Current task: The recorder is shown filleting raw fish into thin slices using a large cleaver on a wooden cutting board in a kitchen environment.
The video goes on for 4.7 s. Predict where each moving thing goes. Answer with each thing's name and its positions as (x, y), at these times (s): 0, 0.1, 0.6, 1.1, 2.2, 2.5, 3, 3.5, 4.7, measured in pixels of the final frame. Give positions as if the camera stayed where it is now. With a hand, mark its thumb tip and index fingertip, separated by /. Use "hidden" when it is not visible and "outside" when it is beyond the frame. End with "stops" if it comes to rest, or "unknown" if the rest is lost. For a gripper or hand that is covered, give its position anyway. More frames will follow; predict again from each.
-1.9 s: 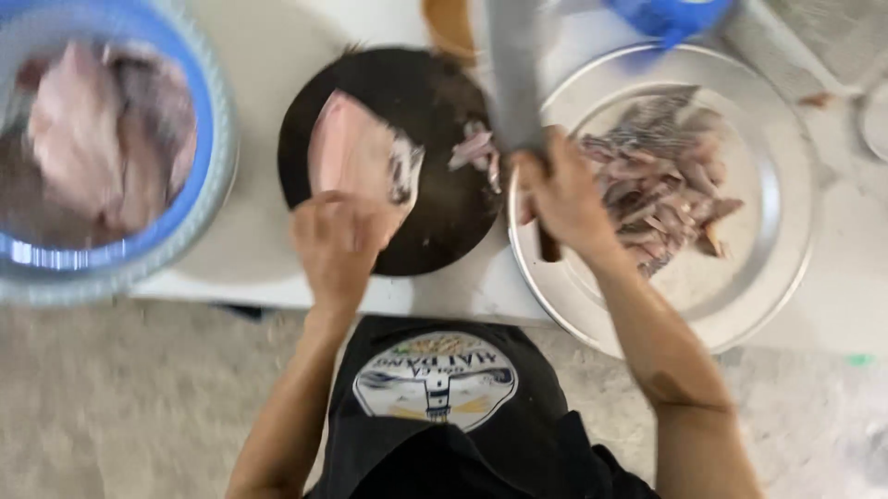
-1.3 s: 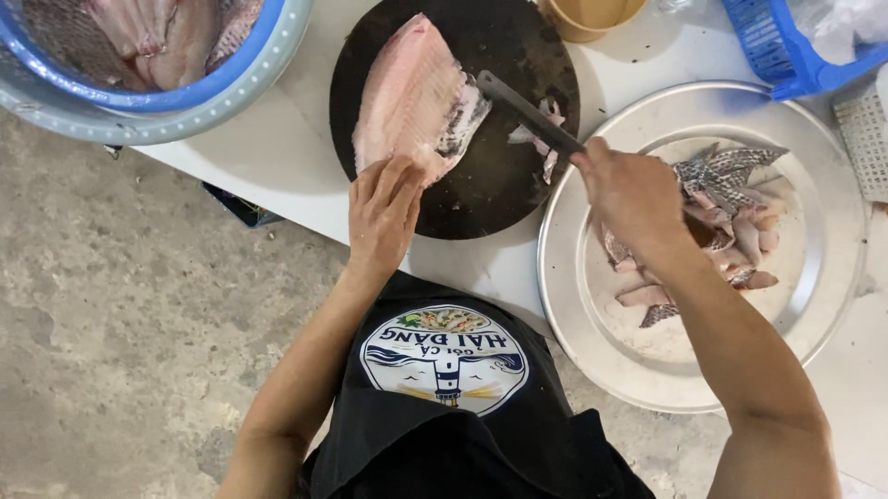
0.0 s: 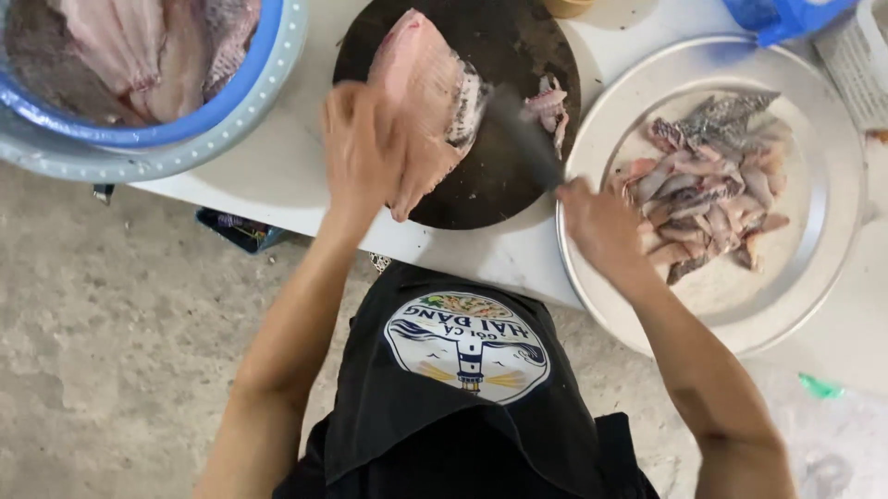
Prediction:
steel cleaver with wooden handle: (544, 164) (562, 163) (534, 148) (533, 137) (567, 72) (522, 62) (515, 133) (471, 136) (438, 146)
pink fish fillet: (423, 111) (429, 110) (451, 110) (443, 107) (457, 128) (428, 90) (425, 128) (407, 125) (400, 120)
left hand: (400, 121)/(385, 95) (422, 109)/(392, 59) (455, 91)/(410, 30) (429, 85)/(377, 35) (450, 118)/(408, 75) (427, 88)/(392, 53) (396, 132)/(337, 87) (377, 103)/(336, 73) (354, 130)/(333, 106)
right hand: (557, 198)/(566, 200) (566, 189)/(581, 196) (527, 170)/(535, 183) (524, 150)/(531, 157) (564, 64)/(553, 86) (521, 61)/(518, 93) (536, 156)/(546, 177) (491, 164)/(508, 174) (472, 173)/(486, 169)

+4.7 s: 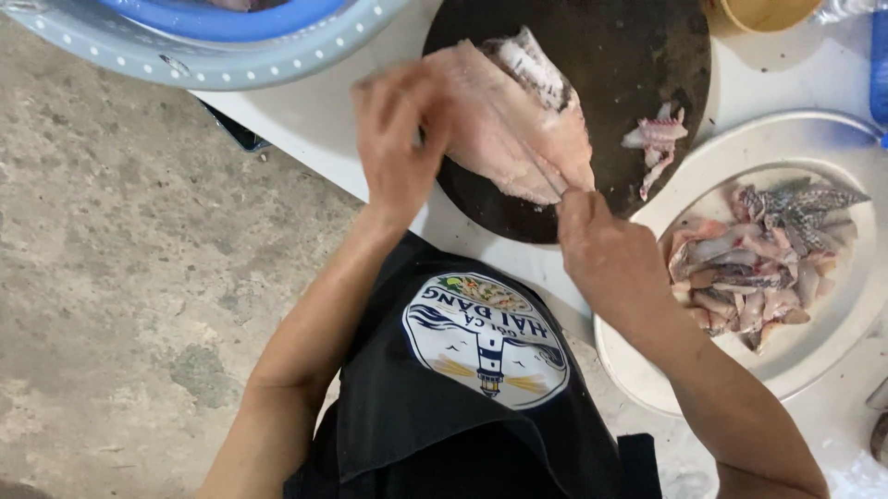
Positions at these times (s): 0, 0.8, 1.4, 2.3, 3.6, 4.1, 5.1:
steel cleaver with wooden handle: (547, 177) (518, 161) (511, 146) (583, 176) (558, 157) (644, 60) (616, 69)
pink fish fillet: (511, 125) (525, 105) (530, 102) (520, 112) (520, 117) (528, 137) (530, 151)
left hand: (448, 110)/(443, 81) (464, 113)/(457, 82) (465, 111)/(456, 79) (466, 111)/(457, 84) (464, 110)/(455, 79) (473, 112)/(434, 58) (509, 153)/(541, 79)
right hand: (561, 211)/(580, 215) (557, 211)/(557, 193) (554, 196)/(555, 178) (601, 221)/(622, 230) (578, 186)/(600, 188) (656, 128)/(670, 84) (535, 126)/(544, 126)

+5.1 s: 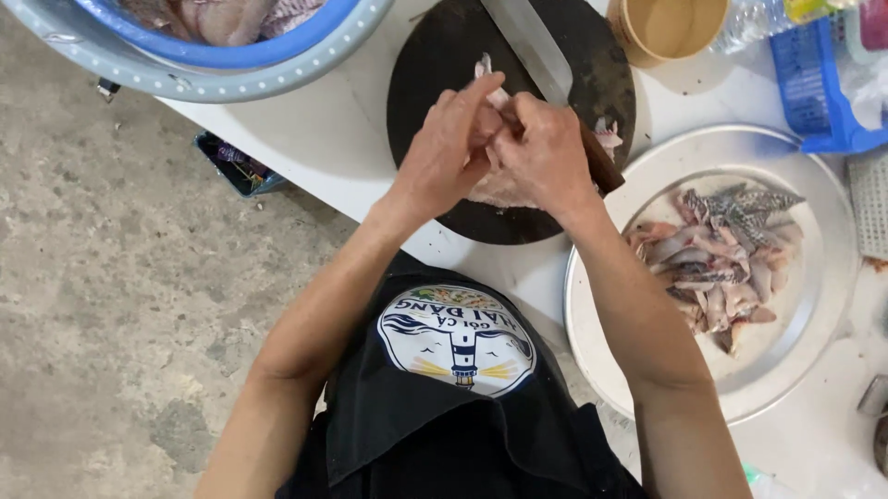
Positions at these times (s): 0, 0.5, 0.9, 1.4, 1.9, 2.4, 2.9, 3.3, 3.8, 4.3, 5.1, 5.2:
steel cleaver with wooden handle: (547, 72) (547, 72) (547, 72) (547, 72) (547, 72) (547, 72) (547, 72) (547, 72) (643, 105) (659, 184) (588, 164) (586, 162)
pink fish fillet: (497, 146) (487, 146) (484, 143) (478, 144) (484, 137) (482, 141) (492, 146) (489, 129) (487, 90) (505, 146) (525, 153) (524, 152)
thin pink-red fish strip: hidden hidden hidden hidden hidden (491, 136) (741, 122) hidden hidden hidden (644, 219) (644, 219)
left hand: (480, 151)/(497, 79) (484, 109)/(478, 58) (482, 102)/(479, 52) (468, 94)/(457, 66) (478, 90)/(468, 58) (469, 78)/(455, 54) (471, 77)/(450, 55) (479, 137)/(421, 90) (494, 68)/outside (512, 127)/(539, 80) (522, 112)/(548, 81) (522, 114)/(548, 83)
right hand: (499, 128)/(507, 128) (510, 122)/(510, 120) (482, 129)/(498, 131) (486, 141)/(490, 138) (482, 144)/(491, 144) (518, 149)/(505, 154) (728, 137)/(693, 149) (644, 186)/(669, 164) (612, 125)/(627, 124) (623, 218)/(624, 224) (569, 220)/(577, 215) (565, 215)/(578, 203)

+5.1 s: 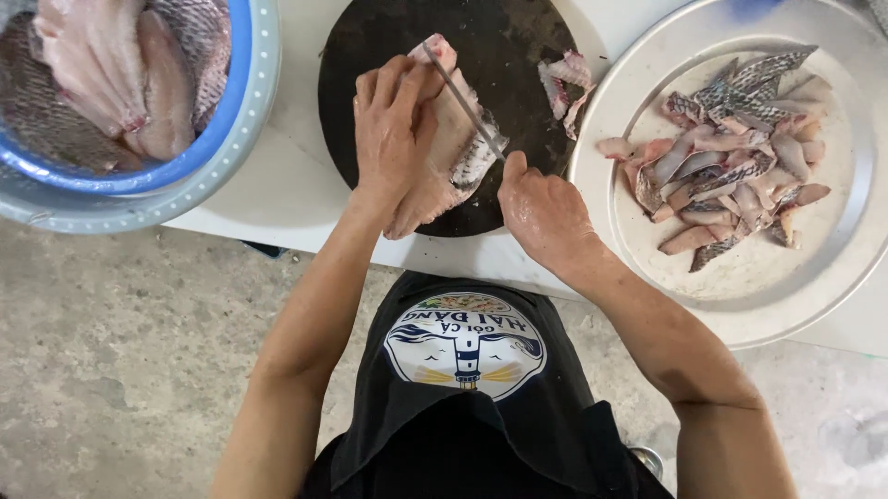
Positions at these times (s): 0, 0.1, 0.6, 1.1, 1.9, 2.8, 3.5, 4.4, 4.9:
steel cleaver with wooden handle: (488, 139) (485, 138) (518, 181) (507, 91) (465, 135) (504, 115) (450, 133) (482, 113) (520, 208)
bunch of fish slices: hidden hidden hidden (493, 50) (503, 80) (513, 84) (495, 95) stops
left hand: (422, 108)/(425, 68) (422, 110)/(425, 71) (422, 104)/(426, 69) (425, 108)/(421, 84) (424, 113)/(423, 81) (427, 112)/(419, 95) (420, 116)/(418, 92) (417, 120)/(408, 101) (421, 147)/(411, 117)
right hand: (521, 190)/(524, 183) (514, 187)/(520, 170) (537, 231)/(550, 221) (517, 146)/(530, 133) (489, 183)/(499, 174) (523, 158)/(534, 138) (476, 185)/(487, 170) (505, 161)/(517, 127) (547, 246)/(551, 241)

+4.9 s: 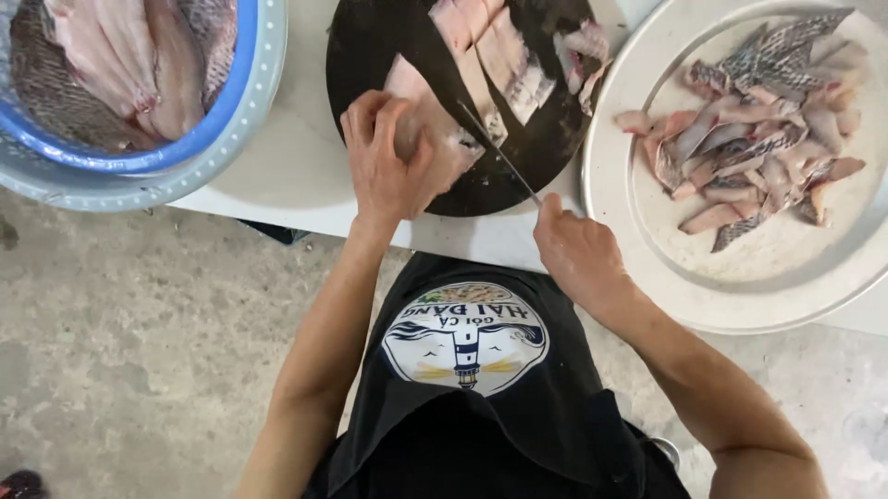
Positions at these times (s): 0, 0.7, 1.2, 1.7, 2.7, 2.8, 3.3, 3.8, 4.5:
steel cleaver with wooden handle: (526, 187) (474, 159) (426, 112) (470, 109) (470, 167) (465, 169) (407, 108) (464, 167) (457, 189)
pink fish fillet: (430, 136) (428, 143) (423, 143) (422, 149) (428, 147) (426, 147) (409, 143) (417, 150) (405, 159)
left hand: (419, 127)/(406, 96) (415, 117)/(400, 92) (407, 119)/(394, 88) (404, 119)/(392, 98) (413, 136)/(396, 116) (410, 139)/(398, 116) (405, 144)/(397, 116) (400, 146)/(391, 119) (398, 162)/(382, 140)
right hand: (557, 226)/(561, 220) (515, 200)/(514, 196) (462, 175)/(468, 140) (500, 157)/(513, 140) (507, 212)/(514, 211) (510, 215)/(512, 215) (437, 156)/(444, 139) (496, 211)/(507, 200) (501, 229)/(502, 233)

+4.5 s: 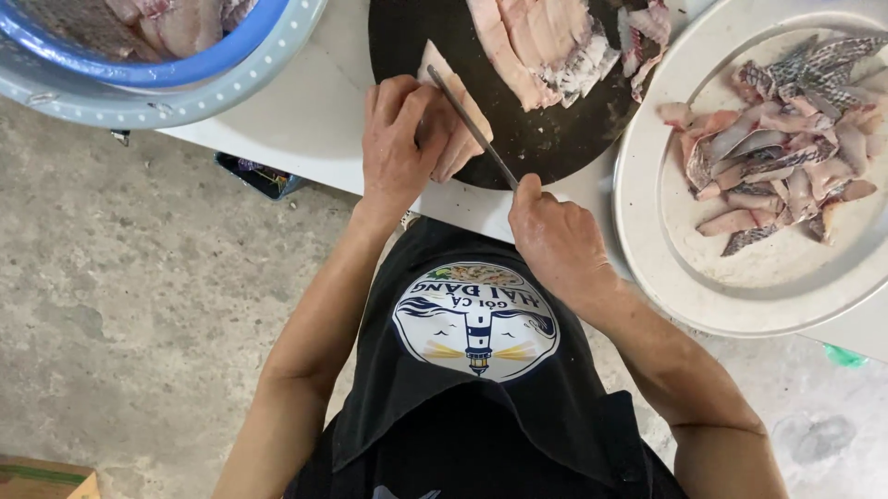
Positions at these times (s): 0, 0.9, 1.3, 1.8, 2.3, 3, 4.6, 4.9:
steel cleaver with wooden handle: (497, 159) (479, 110) (493, 167) (487, 167) (496, 182) (682, 192) (781, 298) (763, 308)
pink fish fillet: (455, 118) (447, 131) (434, 122) (444, 115) (445, 120) hidden hidden hidden
bunch of fish slices: (544, 49) (544, 49) (544, 49) (544, 49) (544, 49) (549, 33) (841, 189) (841, 189)
pair of pale fish slices: hidden hidden hidden hidden hidden hidden (553, 25) (523, 9)
left hand: (445, 121)/(436, 93) (434, 111)/(431, 91) (421, 140)/(413, 124) (433, 142)/(429, 119) (440, 138)/(428, 102) (492, 64)/(588, 9) unknown
right hand: (534, 207)/(538, 211) (513, 162)/(528, 158) (515, 209)/(531, 214) (513, 222)/(519, 209) (530, 238)/(540, 236) (673, 224)/(680, 238) (742, 314)/(729, 327) (731, 323)/(723, 330)

